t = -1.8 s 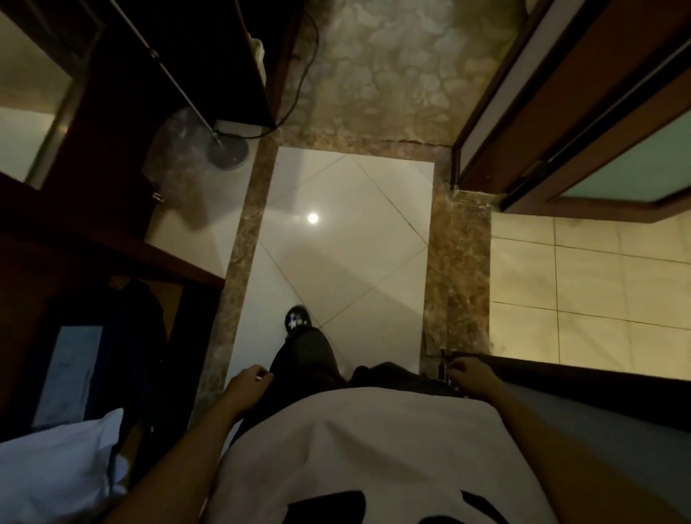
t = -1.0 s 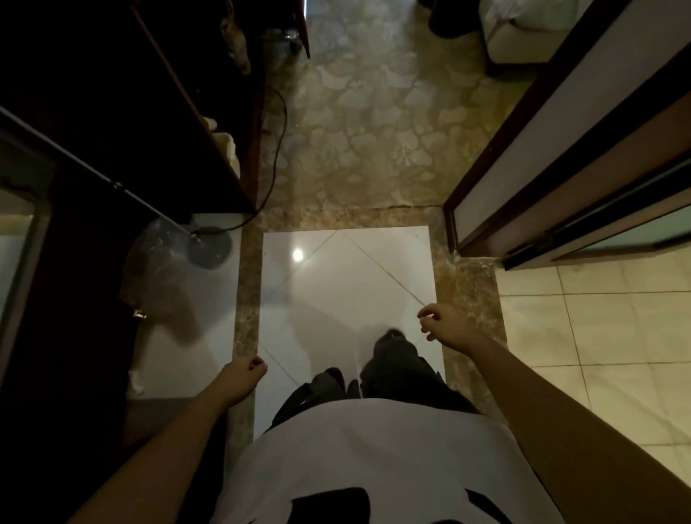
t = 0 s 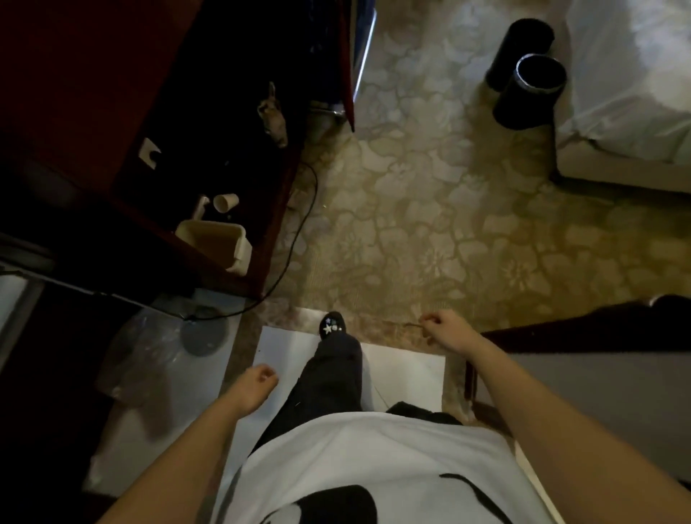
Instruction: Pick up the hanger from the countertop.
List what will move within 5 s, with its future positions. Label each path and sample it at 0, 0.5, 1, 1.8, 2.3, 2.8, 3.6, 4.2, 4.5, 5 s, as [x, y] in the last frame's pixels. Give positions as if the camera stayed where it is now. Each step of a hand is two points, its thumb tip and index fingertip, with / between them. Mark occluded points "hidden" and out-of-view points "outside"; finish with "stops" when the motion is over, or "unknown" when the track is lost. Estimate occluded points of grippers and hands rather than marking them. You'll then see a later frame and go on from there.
left hand: [275, 378]/[278, 384] [261, 230]/[264, 237] [299, 14]/[295, 22] outside outside outside outside outside outside outside
right hand: [424, 324]/[420, 331] [372, 176]/[368, 183] outside/[314, 8] outside outside outside outside outside outside outside

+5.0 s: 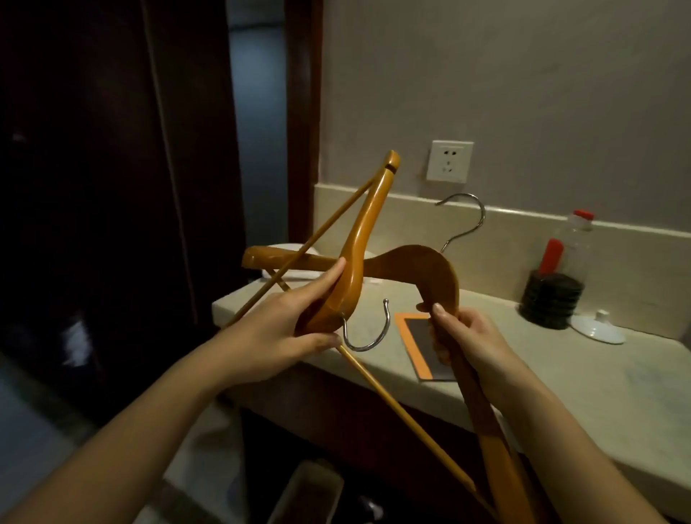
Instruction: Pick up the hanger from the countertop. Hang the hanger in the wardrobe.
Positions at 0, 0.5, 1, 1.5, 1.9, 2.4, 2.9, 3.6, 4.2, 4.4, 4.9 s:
slim wooden hanger: [340, 294] outside outside outside outside outside outside outside outside outside outside
wide-shouldered wooden hanger: [426, 273] [246, 452] outside outside outside [3, 503] outside outside outside outside outside
left hand: [343, 338]/[348, 251] outside/[81, 520] outside outside outside outside outside outside outside outside outside
right hand: [429, 304]/[419, 325] [254, 491]/[263, 516] outside outside outside [26, 518]/[22, 519] outside [6, 406]/[20, 410] outside outside outside/[3, 332]

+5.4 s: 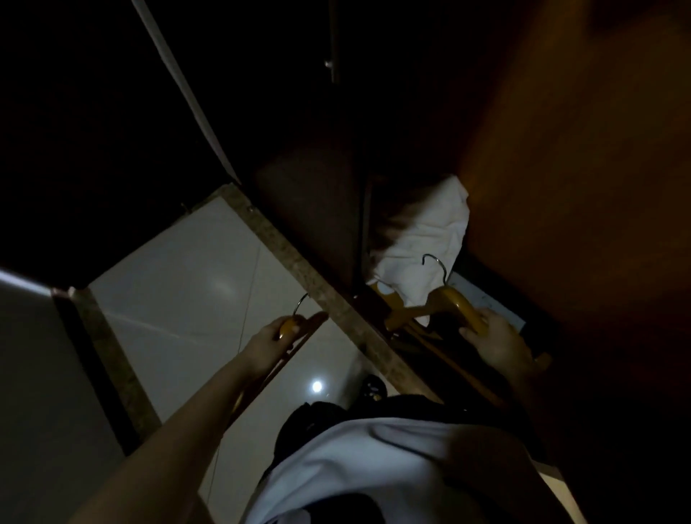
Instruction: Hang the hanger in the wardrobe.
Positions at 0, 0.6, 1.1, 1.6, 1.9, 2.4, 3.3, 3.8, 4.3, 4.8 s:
slim wooden hanger: [286, 333] [419, 166] outside hidden hidden hidden hidden outside outside outside
wide-shouldered wooden hanger: [451, 304] [581, 151] outside hidden hidden hidden hidden hidden hidden hidden
left hand: [299, 322]/[301, 315] [420, 185]/[443, 130] outside unknown
right hand: [461, 328]/[465, 325] [585, 177]/[608, 165] outside unknown

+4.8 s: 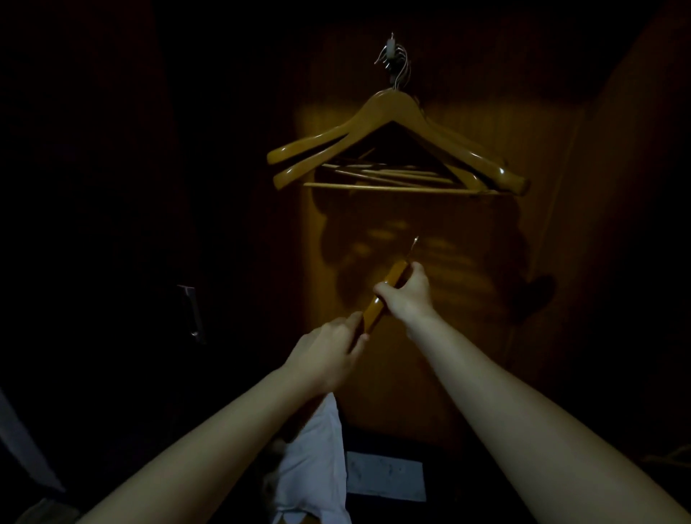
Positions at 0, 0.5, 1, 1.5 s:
slim wooden hanger: [389, 284] [409, 196] [412, 84] [379, 92]
left hand: [369, 330]/[366, 315] [357, 236]/[359, 174] [358, 106]/[376, 65] [331, 124]/[346, 84]
right hand: [374, 285]/[403, 262] [424, 201]/[423, 182] [432, 71]/[432, 51] [396, 79]/[398, 63]

